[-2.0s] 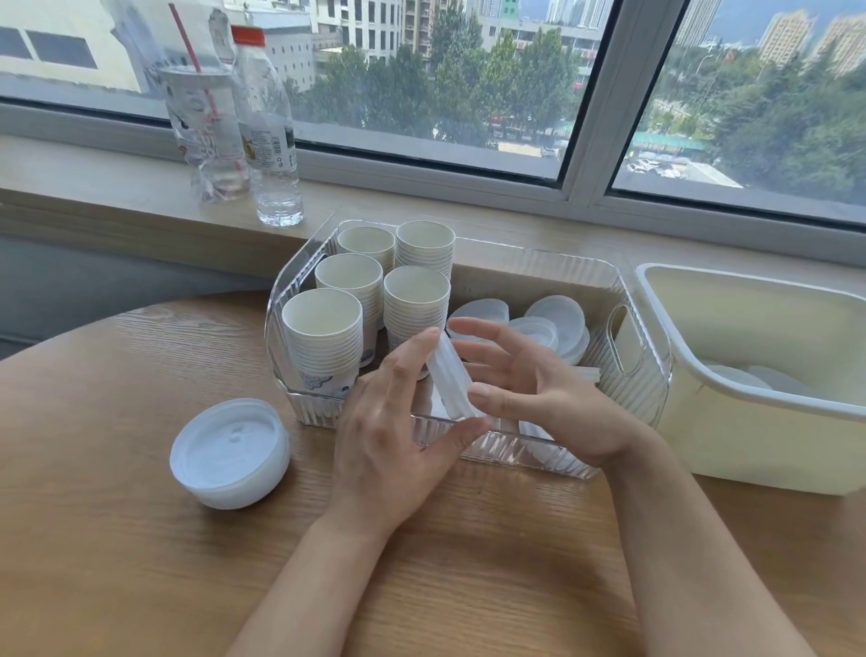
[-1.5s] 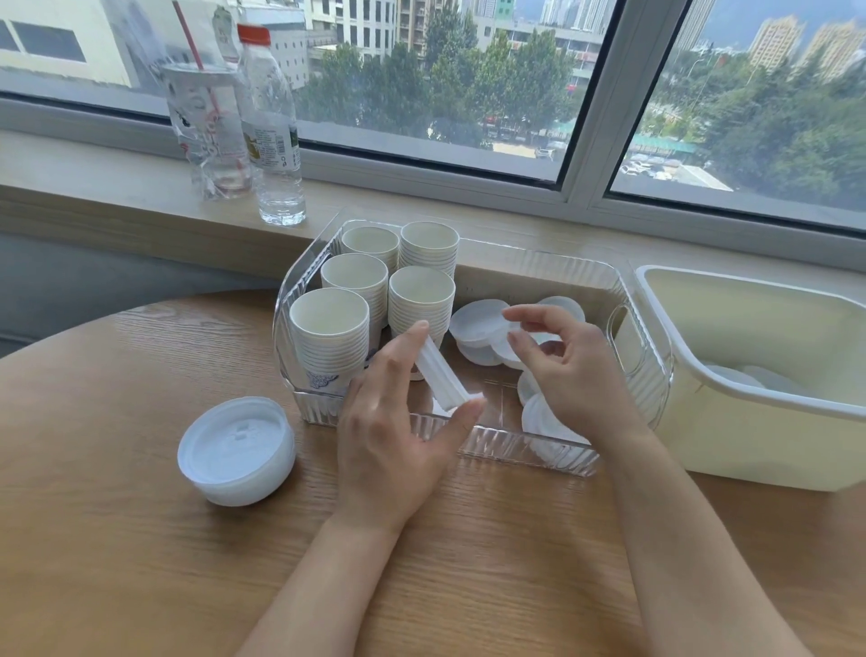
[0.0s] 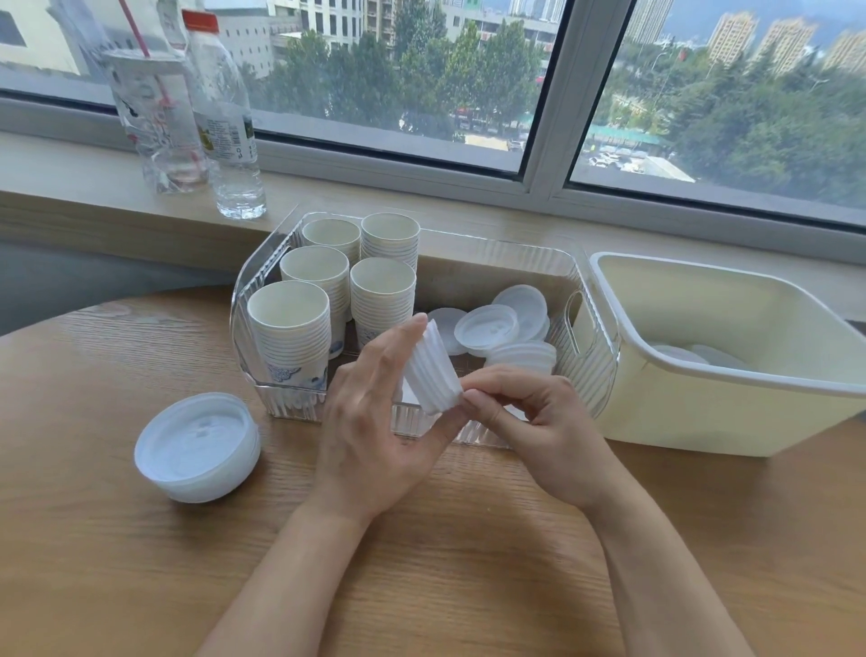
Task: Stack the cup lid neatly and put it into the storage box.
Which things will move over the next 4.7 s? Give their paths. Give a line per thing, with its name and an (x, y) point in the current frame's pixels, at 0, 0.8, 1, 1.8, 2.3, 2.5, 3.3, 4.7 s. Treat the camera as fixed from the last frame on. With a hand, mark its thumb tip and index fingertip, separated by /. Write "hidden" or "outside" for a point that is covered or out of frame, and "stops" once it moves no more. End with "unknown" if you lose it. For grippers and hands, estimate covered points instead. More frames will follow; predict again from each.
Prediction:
stack of white cup lids: (430, 368) (460, 383) (460, 385) (420, 368) (422, 368) (423, 366) (420, 365) (404, 362)
white cup lid: (486, 326) (486, 326) (486, 326) (480, 327) (472, 310) (449, 317) (434, 355) hidden
left hand: (464, 396)/(414, 315) (492, 418)/(440, 324) (488, 410)/(449, 327) (447, 382)/(395, 316) (449, 385)/(396, 316) (450, 386)/(396, 315) (450, 389)/(403, 317) (443, 376)/(389, 311)
right hand: (469, 396)/(453, 391) (470, 415)/(477, 328) (468, 418)/(474, 329) (476, 343)/(477, 325) (482, 333)/(481, 330) (471, 351)/(475, 348) (464, 385)/(454, 388) (471, 341)/(470, 321)

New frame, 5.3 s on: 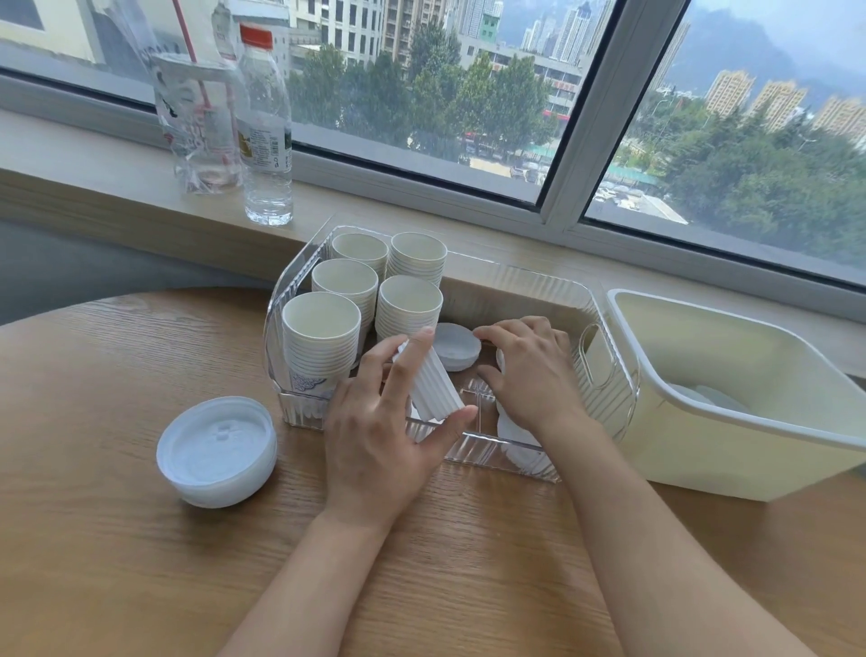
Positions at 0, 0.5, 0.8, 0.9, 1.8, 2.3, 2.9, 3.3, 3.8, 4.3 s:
stack of white cup lids: (433, 383) (434, 384) (432, 385) (433, 384) (433, 379) (439, 381) (469, 393) (469, 396) (466, 393) (422, 373)
white cup lid: (501, 356) (489, 353) (479, 327) (491, 334) (466, 361) (474, 365) hidden hidden hidden hidden
left hand: (468, 397)/(419, 331) (470, 397)/(419, 330) (468, 398)/(414, 329) (467, 397)/(413, 328) (465, 396)/(404, 328) (469, 397)/(420, 331) (495, 413)/(457, 349) (498, 414)/(452, 337) (496, 411)/(443, 336) (450, 393)/(399, 323)
right hand: (476, 364)/(476, 327) (468, 348)/(464, 346) (491, 354)/(493, 357) (499, 362)/(498, 366) (476, 396)/(471, 389) (485, 389)/(470, 378) (482, 411)/(491, 331) (486, 404)/(492, 334) (483, 406)/(490, 331) (476, 378)/(476, 336)

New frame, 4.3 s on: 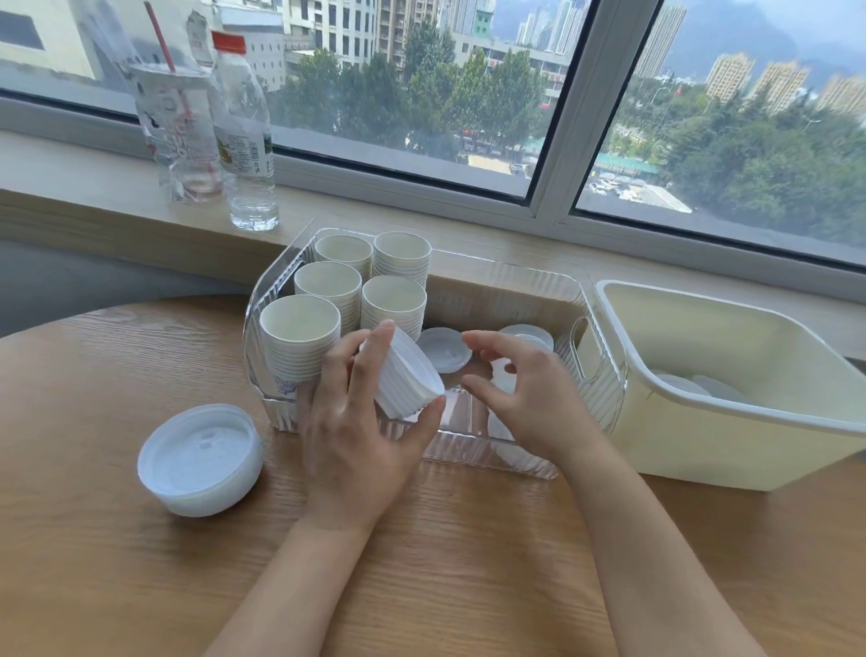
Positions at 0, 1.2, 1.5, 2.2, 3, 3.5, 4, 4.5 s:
stack of white cup lids: (405, 374) (419, 378) (426, 382) (460, 395) (460, 397) (420, 378) (406, 375) (406, 375)
white cup lid: (442, 348) (446, 348) (448, 363) (480, 388) hidden hidden hidden hidden
left hand: (434, 393)/(379, 324) (447, 406)/(399, 329) (458, 412)/(410, 329) (482, 430)/(449, 349) (488, 427)/(455, 348) (451, 401)/(411, 331) (438, 397)/(396, 330) (435, 395)/(394, 328)
right hand: (462, 377)/(462, 334) (477, 387)/(474, 386) (472, 401)/(468, 404) (472, 432)/(482, 339) (475, 433)/(480, 349) (477, 397)/(494, 335) (506, 371)/(514, 322) (466, 369)/(486, 330)

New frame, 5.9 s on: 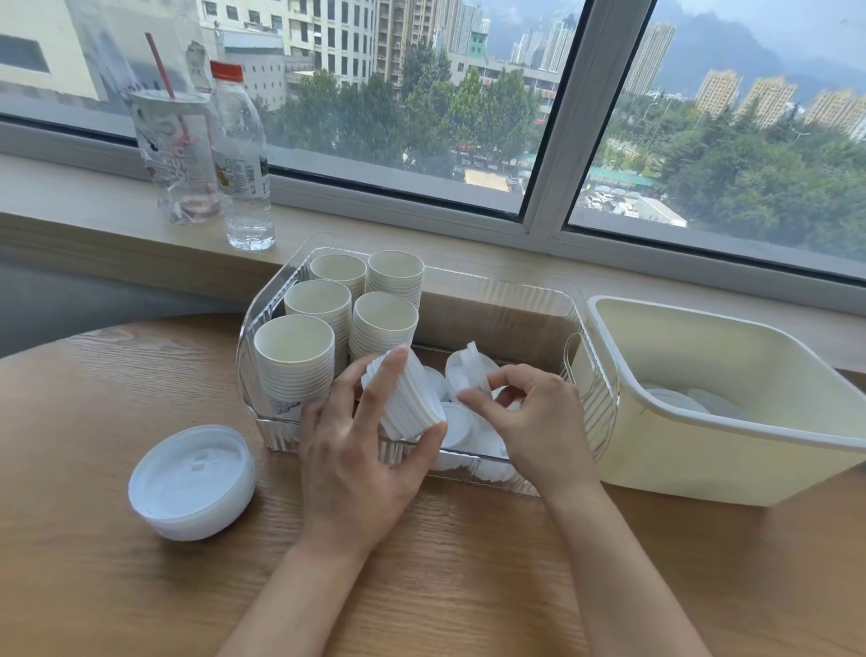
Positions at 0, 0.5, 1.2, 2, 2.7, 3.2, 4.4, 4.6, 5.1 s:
stack of white cup lids: (407, 398) (409, 396) (422, 401) (390, 403) (385, 426) (393, 426) (420, 440) (422, 444) (403, 477)
white cup lid: (472, 371) (440, 364) (440, 389) hidden hidden hidden hidden hidden hidden
white cup lid: hidden hidden hidden (477, 380) (468, 370) (453, 366) (444, 426) hidden hidden
left hand: (434, 418)/(391, 351) (437, 413)/(385, 348) (459, 425)/(401, 349) (424, 427)/(369, 360) (424, 449)/(367, 374) (432, 450)/(367, 372) (470, 475)/(412, 384) (459, 470)/(411, 387) (435, 521)/(371, 415)
right hand: (461, 388)/(477, 392) (458, 401)/(450, 396) (444, 421)/(458, 341) (462, 394)/(481, 337) (474, 387)/(476, 379) (452, 422)/(462, 412) (441, 481)/(436, 381) (430, 482)/(432, 373) (386, 518)/(418, 417)

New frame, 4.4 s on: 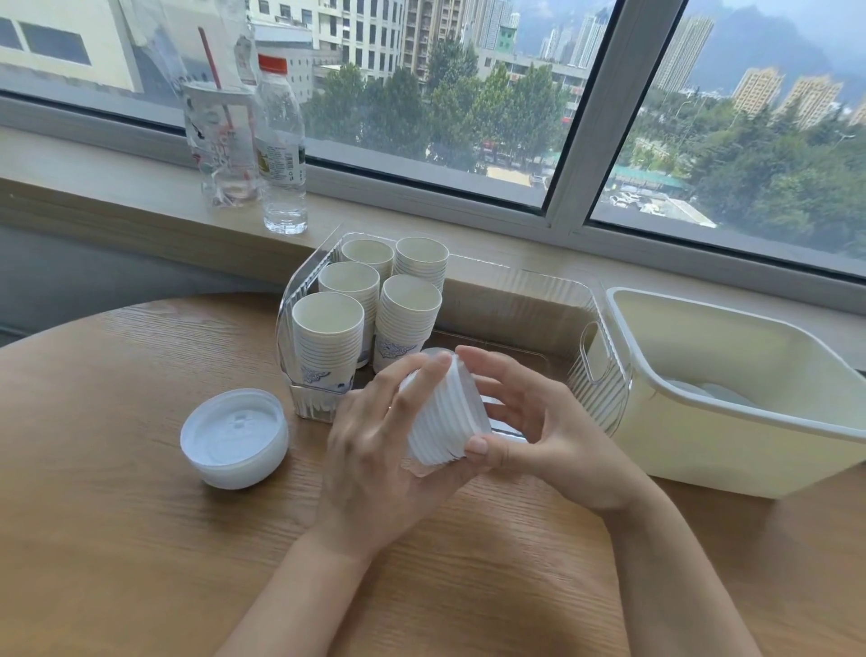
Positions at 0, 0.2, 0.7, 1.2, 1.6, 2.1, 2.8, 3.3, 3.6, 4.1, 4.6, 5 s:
stack of white cup lids: (442, 409) (444, 412) (427, 436) (357, 456) (351, 451) (271, 430) (266, 430) stops
stack of white cup lids: (234, 438) (234, 438) (234, 438) (234, 438) (233, 438) (181, 421) (174, 420) stops
small stack of white cup lids: (461, 409) (461, 409) (461, 409) (461, 409) (461, 409) (461, 409) (461, 409) (461, 409) (463, 405) (462, 374) (452, 358) (437, 374)
left hand: (488, 441)/(438, 355) (478, 438)/(437, 359) (455, 478)/(402, 378) (313, 493)/(252, 393) (273, 456)/(211, 385) (212, 447)/(152, 375) (324, 443)/(340, 381) (420, 394)/(428, 360) (418, 390)/(427, 359) (469, 396)/(434, 343) (471, 397)/(413, 336) (475, 400)/(420, 329)
right hand: (461, 446)/(459, 357) (452, 444)/(456, 348) (411, 471)/(442, 386) (313, 502)/(368, 405) (307, 489)/(379, 397) (226, 461)/(305, 388) (422, 409)/(433, 375) (455, 397)/(470, 371) (465, 404)/(471, 363) (465, 383)/(472, 383) (487, 361)/(471, 360) (461, 400)/(453, 398)

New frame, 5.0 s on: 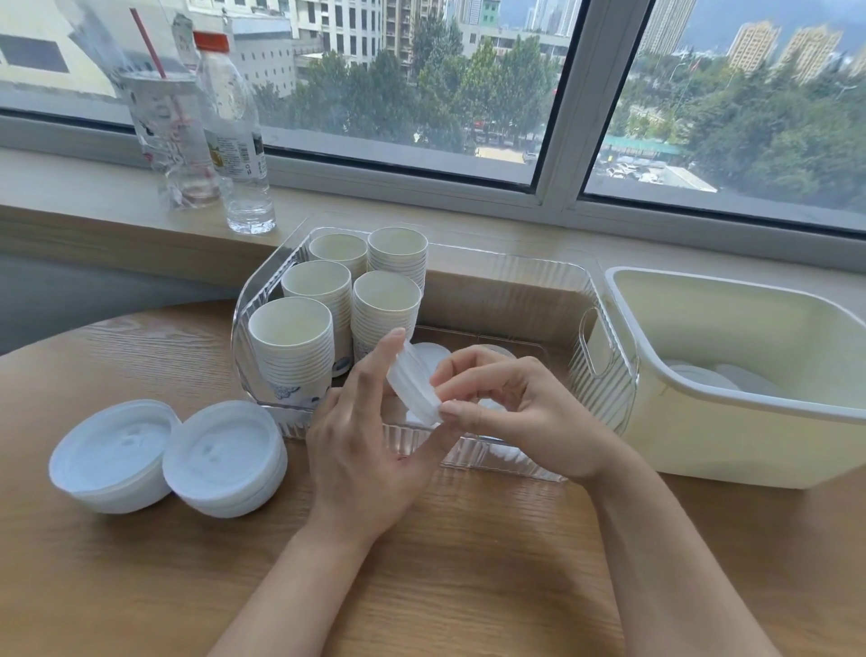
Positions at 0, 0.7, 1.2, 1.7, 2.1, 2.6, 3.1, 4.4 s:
small stack of white cup lids: (415, 383) (392, 382) (396, 381) (403, 374) (403, 375) (409, 386) (402, 383) (422, 385)
white cup lid: (492, 356) (492, 356) (492, 356) (492, 356) (492, 356) (492, 356) (500, 361) (437, 375)
left hand: (461, 410)/(393, 333) (424, 396)/(365, 334) (430, 398)/(371, 335) (434, 397)/(375, 334) (438, 400)/(375, 331) (452, 405)/(390, 331) (439, 398)/(383, 333) (459, 417)/(405, 337)
right hand: (445, 410)/(436, 409) (413, 389)/(429, 322) (439, 384)/(450, 296) (447, 388)/(436, 312) (438, 381)/(415, 366) (427, 390)/(416, 329) (470, 370)/(494, 317) (444, 416)/(447, 319)

